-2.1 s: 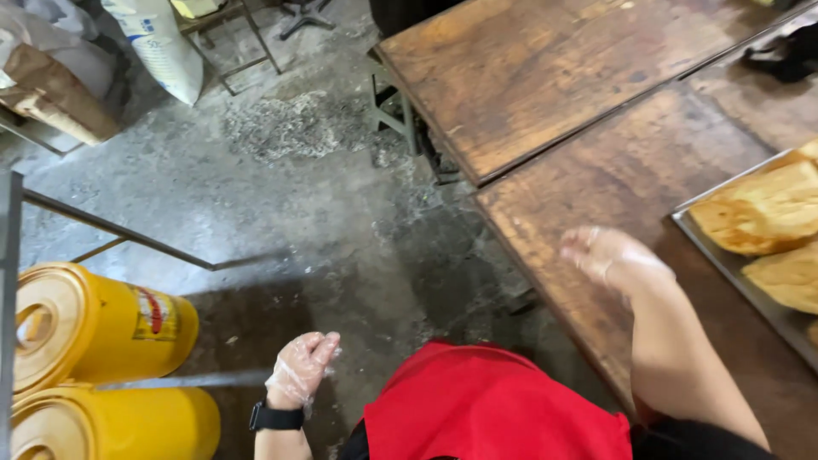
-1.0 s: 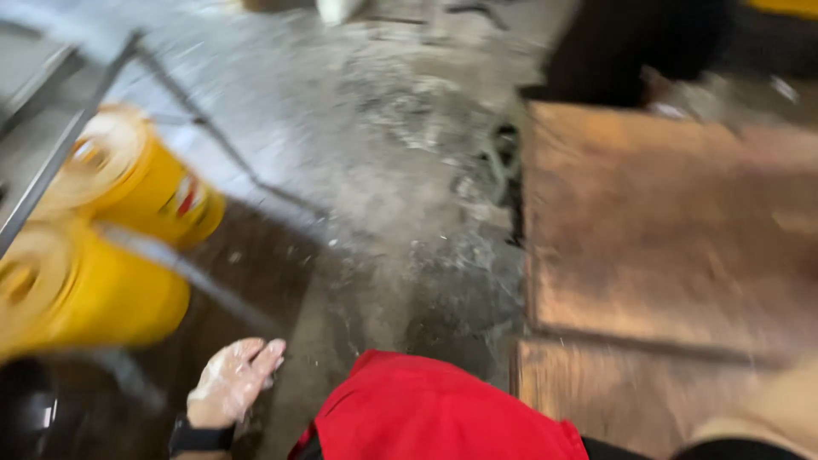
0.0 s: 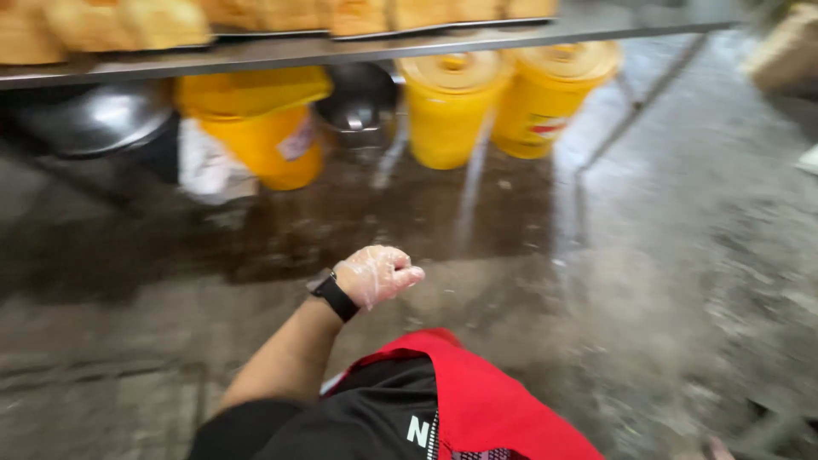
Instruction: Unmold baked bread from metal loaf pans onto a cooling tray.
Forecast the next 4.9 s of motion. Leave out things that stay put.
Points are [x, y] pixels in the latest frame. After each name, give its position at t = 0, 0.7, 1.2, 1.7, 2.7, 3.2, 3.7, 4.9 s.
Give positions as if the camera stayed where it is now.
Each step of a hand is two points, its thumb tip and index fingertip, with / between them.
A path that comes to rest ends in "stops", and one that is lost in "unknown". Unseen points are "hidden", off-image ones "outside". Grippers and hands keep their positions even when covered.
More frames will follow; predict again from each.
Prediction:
metal spoon: hidden [303, 177] outside outside hidden hidden hidden outside
left hand: [417, 277]/[398, 283] [75, 279]/[84, 296] outside outside outside outside outside outside

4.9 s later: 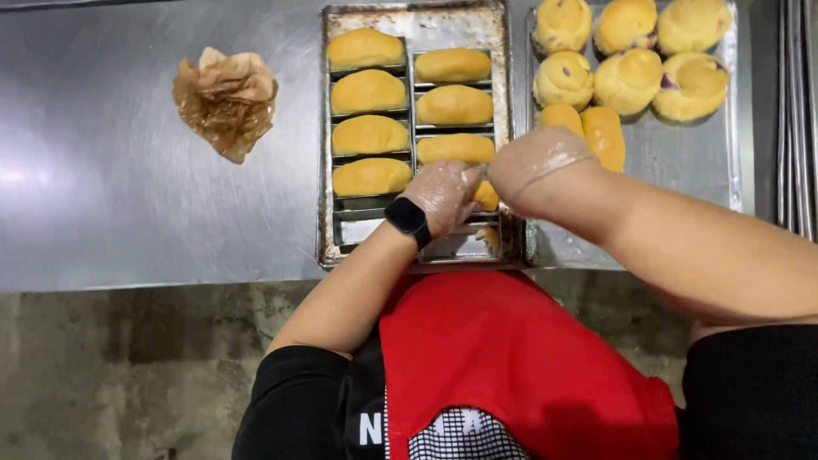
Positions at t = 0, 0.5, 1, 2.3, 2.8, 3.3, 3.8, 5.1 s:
metal spoon: [486, 169] [514, 205] [511, 183] [483, 204] [468, 206] [475, 206] hidden hidden
oblong golden bread loaf: [478, 195] [473, 192] [472, 186] [461, 182] [460, 171] [468, 168] [523, 185] [644, 140]
left hand: [474, 204]/[482, 171] [470, 200]/[475, 172] [473, 191]/[473, 161] [450, 203]/[454, 157] [429, 188]/[439, 149] [457, 184]/[448, 140] [508, 195]/[521, 160] [459, 163]/[464, 119]
right hand: [526, 184]/[526, 186] [536, 215]/[531, 206] [550, 192]/[548, 193] [489, 211]/[486, 208] [480, 217]/[485, 213] [494, 214]/[497, 210] [533, 211]/[548, 183] [654, 145]/[655, 125]

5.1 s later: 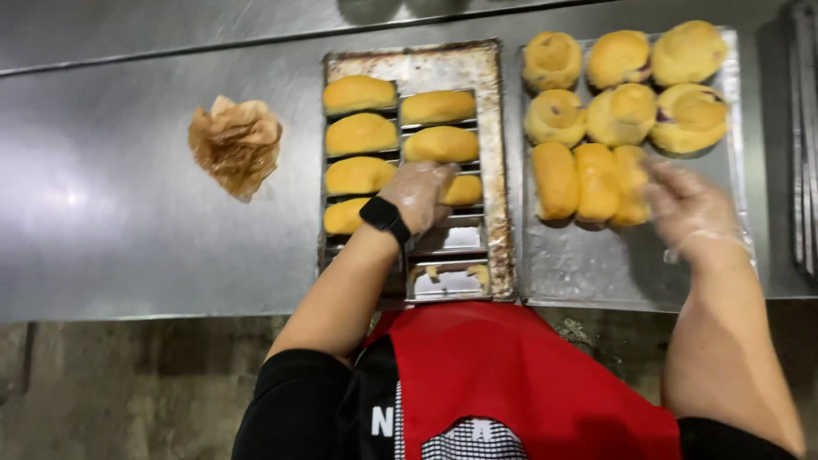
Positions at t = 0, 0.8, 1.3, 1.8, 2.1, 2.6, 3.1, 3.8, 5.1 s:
metal spoon: hidden hidden [493, 188] [504, 185] [486, 191] [460, 201] [465, 204] [473, 207] [468, 182]
oblong golden bread loaf: [454, 190] [446, 189] [446, 188] [445, 187] [442, 181] [441, 184] [439, 183] [448, 177] [461, 195]
left hand: [445, 208]/[449, 165] [442, 202]/[447, 171] [436, 193]/[444, 165] [438, 195]/[440, 162] [430, 195]/[432, 162] [416, 196]/[424, 164] [415, 192]/[423, 162] [439, 186]/[434, 156] [451, 212]/[455, 169]
right hand: [642, 188]/[644, 167] [486, 186]/[492, 186] [510, 194]/[516, 190] [523, 190]/[527, 186] [493, 199]/[499, 198] [466, 212]/[476, 207] [471, 208]/[467, 199] [484, 221]/[486, 212] [478, 221]/[481, 168]

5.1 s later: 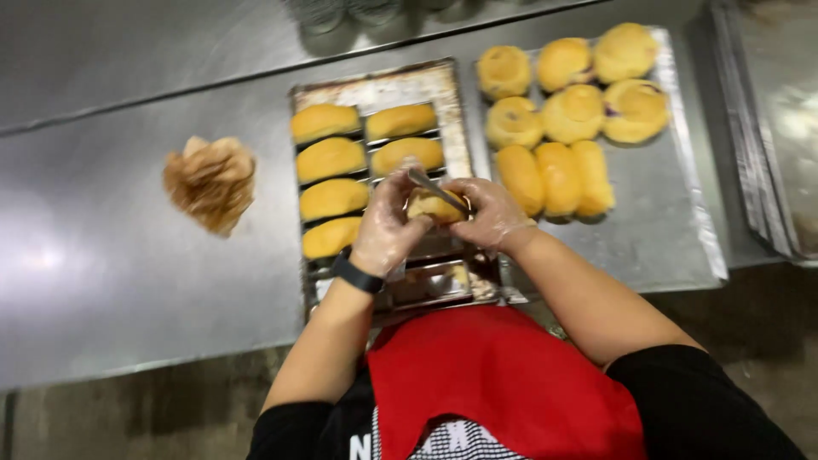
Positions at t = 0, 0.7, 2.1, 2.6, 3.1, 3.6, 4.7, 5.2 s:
metal spoon: [441, 193] [640, 135] hidden [469, 151] hidden hidden hidden hidden
oblong golden bread loaf: [436, 206] [615, 172] [605, 165] stops
oblong golden bread loaf: [408, 156] [408, 156] [425, 159] [420, 153] [398, 161] [398, 161] [414, 152] [408, 155]
left hand: [429, 223]/[427, 182] [421, 157]/[424, 120] [418, 173]/[413, 142] [416, 167]/[414, 133] [417, 235]/[410, 213] [310, 207]/[334, 204] [412, 168]/[420, 123] [394, 165]/[409, 127]
right hand: [456, 229]/[452, 179] [622, 167]/[645, 159] [454, 135]/[463, 129] [485, 154]/[479, 146] [476, 133]/[458, 131] [377, 175]/[373, 150] [489, 198]/[478, 183] [482, 215]/[463, 199]

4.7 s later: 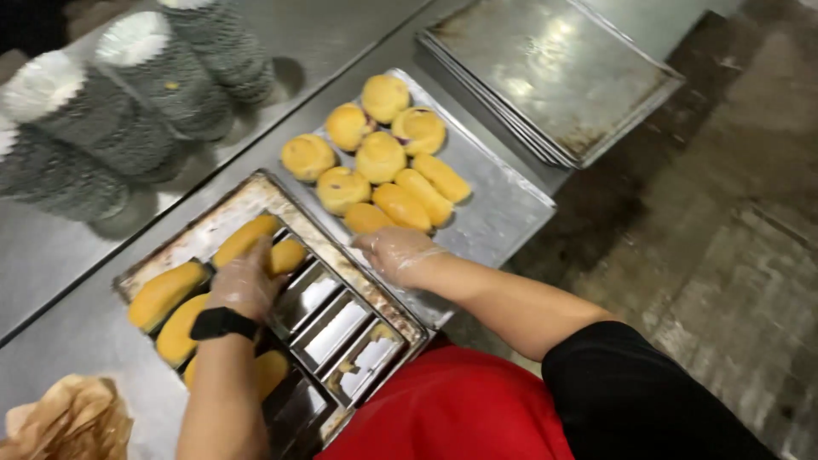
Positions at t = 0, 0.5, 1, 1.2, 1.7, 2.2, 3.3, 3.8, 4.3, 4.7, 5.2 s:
metal spoon: hidden hidden hidden hidden [286, 262] hidden [306, 276] [309, 277] [320, 259] [328, 245] [339, 228]
oblong golden bread loaf: [281, 258] [279, 263] [267, 269] [267, 271] [268, 270] [268, 270] [272, 273] [272, 273] [272, 273] [263, 252] [289, 246]
strip of metal loaf pans: [307, 296] [308, 299] [311, 295] [310, 295] [311, 295] [315, 295] [327, 288] stops
left hand: [289, 273]/[270, 231] [273, 280]/[264, 238] [273, 283]/[256, 248] [265, 286]/[258, 248] [259, 288]/[262, 251] [266, 288]/[259, 248] [237, 292]/[239, 287] [238, 303]/[241, 290] [240, 305]/[242, 293] [254, 288]/[240, 254] [283, 240]/[287, 243]
right hand: [372, 254]/[355, 247] [375, 273]/[352, 270] [308, 264]/[289, 271] [290, 260]/[281, 264] [253, 258]/[262, 250] [315, 281]/[301, 285] [314, 298]/[290, 290] [312, 285]/[295, 275] [326, 253]/[317, 253] [343, 257]/[319, 253] [350, 233]/[336, 229]

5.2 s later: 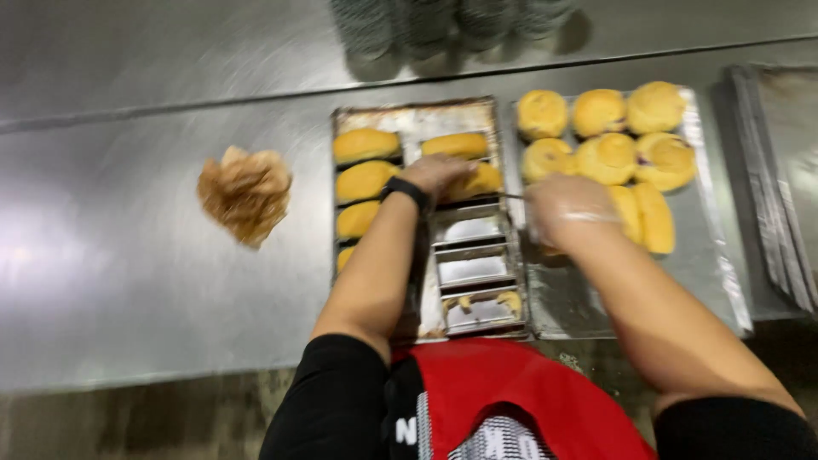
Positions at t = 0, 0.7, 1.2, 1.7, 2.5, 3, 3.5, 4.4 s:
metal spoon: [514, 197] [511, 224] [508, 243] [491, 272] [491, 272] [491, 272] [460, 257] [447, 261]
oblong golden bread loaf: [470, 181] [484, 179] [502, 184] [489, 171] [730, 220] [676, 214] [721, 221] [721, 221]
left hand: [471, 173]/[466, 178] [479, 175]/[478, 168] [495, 165]/[503, 165] [482, 165]/[498, 147] [506, 249]/[493, 187] [488, 210]/[478, 157] [481, 181]/[475, 141] [473, 171]/[455, 148]
right hand: [543, 209]/[530, 197] [538, 227]/[534, 222] [544, 276]/[537, 262] [528, 266]/[527, 238] [726, 228]/[726, 194] [681, 223]/[698, 208] [527, 295]/[524, 269] [510, 296]/[498, 277]

